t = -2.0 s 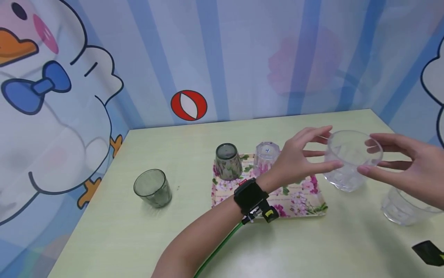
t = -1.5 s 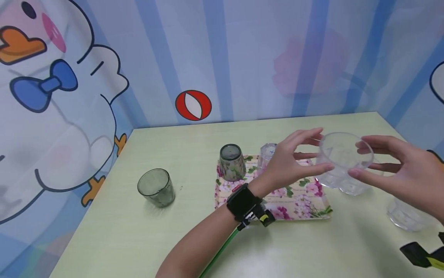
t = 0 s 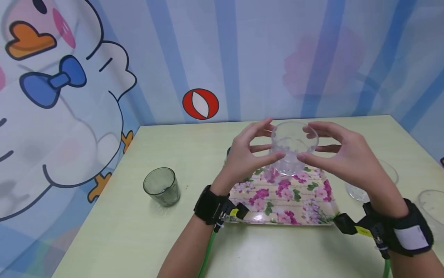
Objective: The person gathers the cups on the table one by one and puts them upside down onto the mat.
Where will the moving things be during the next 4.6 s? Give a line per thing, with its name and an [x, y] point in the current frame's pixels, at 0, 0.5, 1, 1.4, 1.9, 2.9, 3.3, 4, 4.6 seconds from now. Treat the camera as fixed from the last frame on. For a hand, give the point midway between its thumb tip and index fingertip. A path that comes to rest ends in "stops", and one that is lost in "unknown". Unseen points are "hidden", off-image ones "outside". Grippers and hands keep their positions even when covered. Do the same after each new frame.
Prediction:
clear faceted plastic cup: [293, 147] [287, 144] [287, 143] [289, 139] [283, 142] [278, 137] [273, 135] [270, 135] [266, 134]
left hand: [273, 137] [267, 134] [266, 133] [269, 133] [277, 144] [269, 137] [266, 133] [260, 132] [255, 129]
right hand: [295, 140] [290, 137] [291, 135] [293, 132] [291, 134] [298, 129] [296, 129] [290, 134] [287, 135]

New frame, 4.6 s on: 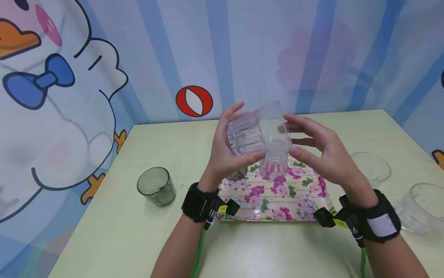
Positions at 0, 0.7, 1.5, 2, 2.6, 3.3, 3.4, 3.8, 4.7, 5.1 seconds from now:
clear faceted plastic cup: [259, 131] [261, 132] [266, 135] [275, 140] [271, 139] [265, 137] [264, 137] [262, 138] [267, 144] [273, 148]
left hand: [248, 127] [246, 125] [250, 128] [257, 132] [253, 131] [249, 130] [248, 130] [248, 132] [257, 138] [266, 142]
right hand: [281, 132] [278, 137] [282, 135] [282, 139] [278, 140] [274, 142] stops

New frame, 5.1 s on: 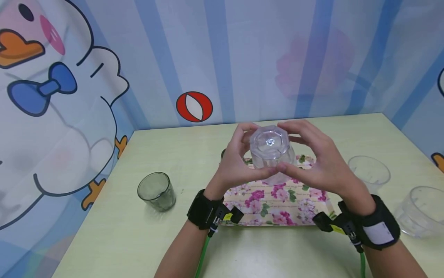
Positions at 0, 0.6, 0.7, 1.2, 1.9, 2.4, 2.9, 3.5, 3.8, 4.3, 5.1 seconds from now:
clear faceted plastic cup: [272, 151] [273, 153] [274, 153] [275, 146] [275, 143] [291, 143] [306, 149] [311, 156] [310, 159] [306, 160] [305, 162]
left hand: [265, 146] [266, 147] [266, 147] [265, 140] [262, 139] [276, 139] [293, 145] [300, 153] [299, 154] [295, 155] [294, 159]
right hand: [272, 147] [273, 149] [273, 150] [276, 141] [277, 138] [289, 138] [302, 145] [307, 151] [305, 153] [300, 154] [299, 156]

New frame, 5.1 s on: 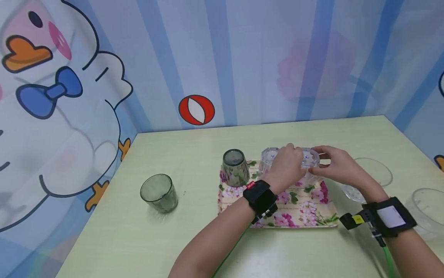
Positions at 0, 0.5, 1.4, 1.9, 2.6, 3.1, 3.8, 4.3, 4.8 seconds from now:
clear faceted plastic cup: [366, 180] [366, 180] [366, 180] [366, 180] [365, 178] [367, 179] [368, 172] [364, 162] [359, 155]
left hand: [296, 162] [297, 161] [328, 160] [342, 168] [346, 172] [347, 174] [347, 167] [340, 157] [336, 152]
right hand: [301, 158] [302, 158] [340, 157] [353, 166] [364, 175] [363, 175] [363, 168] [359, 158] [358, 152]

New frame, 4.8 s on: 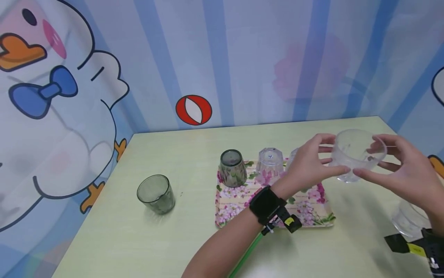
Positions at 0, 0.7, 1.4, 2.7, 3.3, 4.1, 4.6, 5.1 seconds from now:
clear faceted plastic cup: [356, 154] [344, 152] [318, 155] [277, 155] [267, 154] [261, 154] stops
left hand: [333, 152] [321, 150] [298, 153] [260, 156] [250, 155] [257, 163] [255, 163] [253, 163]
right hand: [354, 152] [340, 149] [317, 153] [279, 152] [270, 151] stops

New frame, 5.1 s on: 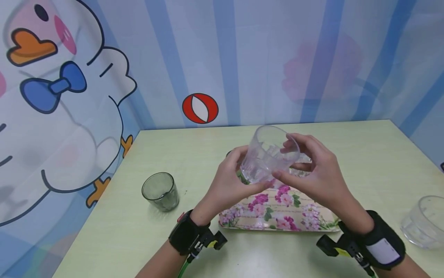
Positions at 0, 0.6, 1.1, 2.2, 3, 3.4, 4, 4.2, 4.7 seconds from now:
clear faceted plastic cup: [269, 155] [268, 155] [266, 155] [264, 158] [268, 160] [269, 162] [268, 164] stops
left hand: [259, 164] [257, 164] [254, 162] [251, 161] stops
right hand: [276, 153] [276, 155] [277, 156] [277, 162] [276, 167] [275, 169] [276, 165] [275, 162] [273, 161]

